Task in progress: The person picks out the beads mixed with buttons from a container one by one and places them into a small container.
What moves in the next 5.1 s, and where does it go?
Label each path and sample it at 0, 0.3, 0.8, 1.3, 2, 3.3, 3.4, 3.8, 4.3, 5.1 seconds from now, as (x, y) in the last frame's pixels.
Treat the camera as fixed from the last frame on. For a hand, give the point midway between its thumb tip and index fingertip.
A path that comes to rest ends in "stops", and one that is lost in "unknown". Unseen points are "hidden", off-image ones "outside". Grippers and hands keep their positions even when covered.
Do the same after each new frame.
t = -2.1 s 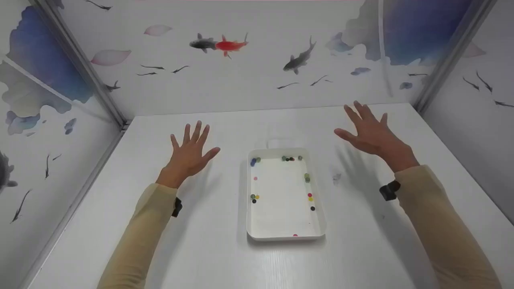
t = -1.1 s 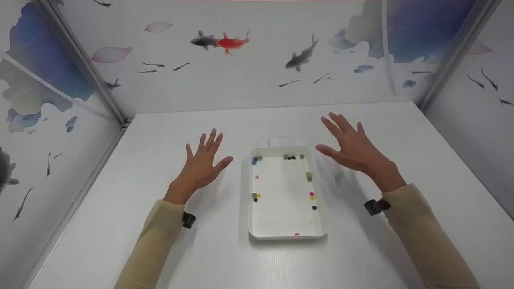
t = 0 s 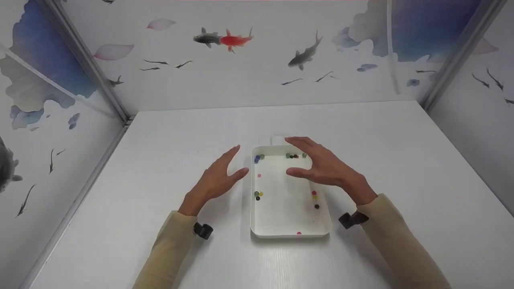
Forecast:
left hand: (248, 158) (250, 163) (256, 170) (258, 181) (260, 190) (260, 192) unknown
right hand: (290, 157) (281, 162) (270, 169) (265, 177) (264, 176) (260, 182) (260, 182) (260, 187) (260, 192) (260, 194)

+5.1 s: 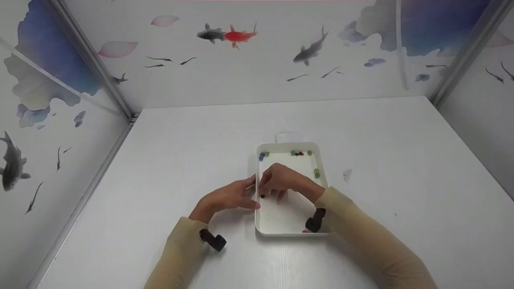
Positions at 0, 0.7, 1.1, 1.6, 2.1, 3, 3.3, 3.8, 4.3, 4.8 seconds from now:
green glass bead: hidden hidden hidden (263, 180) (266, 171) (274, 154) (277, 148) hidden hidden hidden
right hand: (265, 192) (265, 189) (265, 186) (267, 180) (270, 172) (278, 154) (280, 149) (284, 139) (291, 130) (295, 128)

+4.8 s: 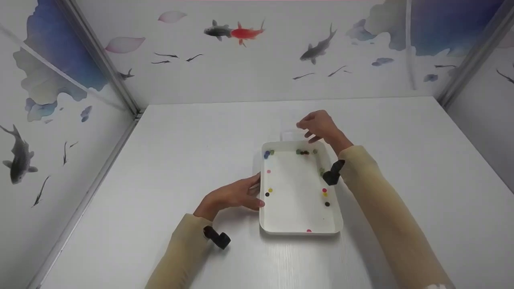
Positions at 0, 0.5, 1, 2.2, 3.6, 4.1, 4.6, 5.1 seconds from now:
right hand: (301, 126) (303, 126) (304, 126) (296, 125) (279, 140) (275, 147) (271, 153) (269, 155)

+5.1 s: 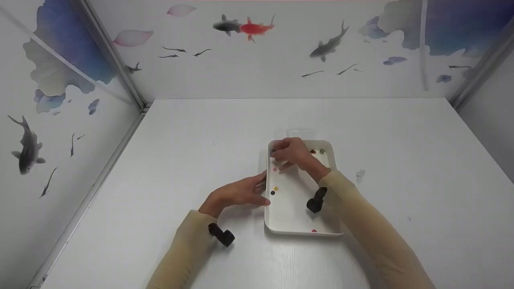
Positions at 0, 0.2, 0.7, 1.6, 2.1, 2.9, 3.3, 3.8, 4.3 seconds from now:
light blue glass bead: hidden hidden hidden hidden (271, 155) (280, 146) (284, 138) (288, 130) (297, 124)
right hand: (275, 153) (275, 153) (274, 155) (275, 157) (274, 155) (283, 146) (288, 138) (292, 130) (300, 125)

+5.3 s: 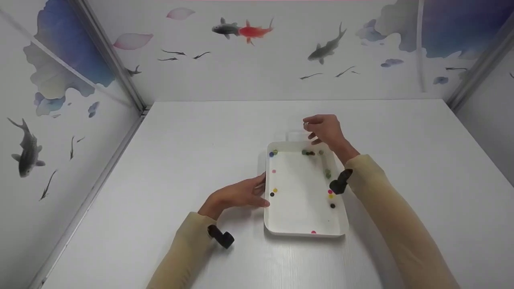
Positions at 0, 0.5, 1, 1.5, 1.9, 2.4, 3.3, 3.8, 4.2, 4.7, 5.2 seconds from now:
light blue glass bead: (305, 125) (294, 132) stops
right hand: (307, 125) (308, 126) (305, 127) (297, 131) (291, 136) (285, 142) (279, 149) (278, 150) (277, 153) stops

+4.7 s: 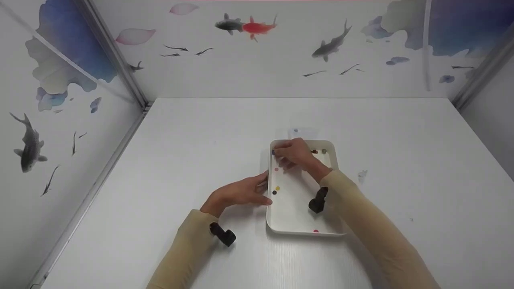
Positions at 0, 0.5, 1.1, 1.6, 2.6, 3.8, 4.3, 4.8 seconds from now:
dark blue glass bead: (274, 152) (273, 152) hidden hidden (273, 154) (282, 143) (289, 133) (297, 129)
right hand: (278, 152) (277, 154) (277, 157) (277, 157) (275, 156) (285, 143) (292, 133) (299, 129)

